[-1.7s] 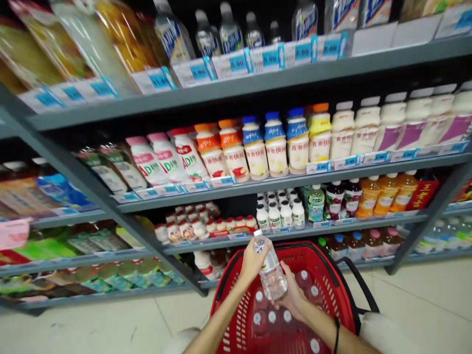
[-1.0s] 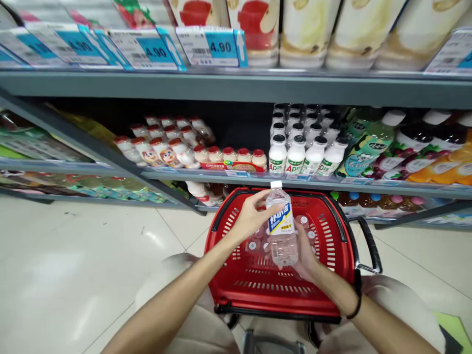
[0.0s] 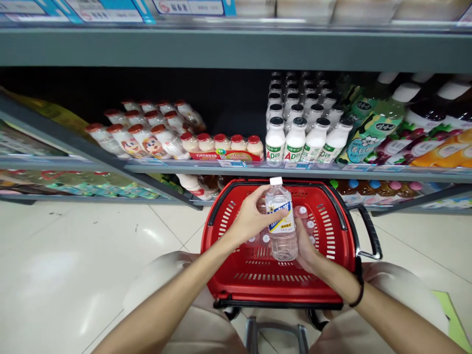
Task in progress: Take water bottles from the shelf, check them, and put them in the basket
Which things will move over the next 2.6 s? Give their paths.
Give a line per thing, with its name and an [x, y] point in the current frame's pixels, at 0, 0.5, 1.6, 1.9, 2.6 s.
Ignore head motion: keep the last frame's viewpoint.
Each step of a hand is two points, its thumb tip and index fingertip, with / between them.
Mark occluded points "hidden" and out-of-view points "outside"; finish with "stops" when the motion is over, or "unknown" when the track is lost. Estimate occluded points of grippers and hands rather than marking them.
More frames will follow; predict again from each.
clear water bottle with white cap: [281, 221] [280, 221] [274, 215] [273, 211] [281, 204]
left hand: [289, 212]/[279, 190] [289, 208]/[280, 190] [266, 185]/[266, 186] [262, 185]/[265, 183] [264, 187]/[271, 174]
right hand: [292, 213]/[273, 220] [292, 217]/[272, 222] [286, 219]/[271, 224] [275, 227]/[285, 211] [297, 213]/[296, 204]

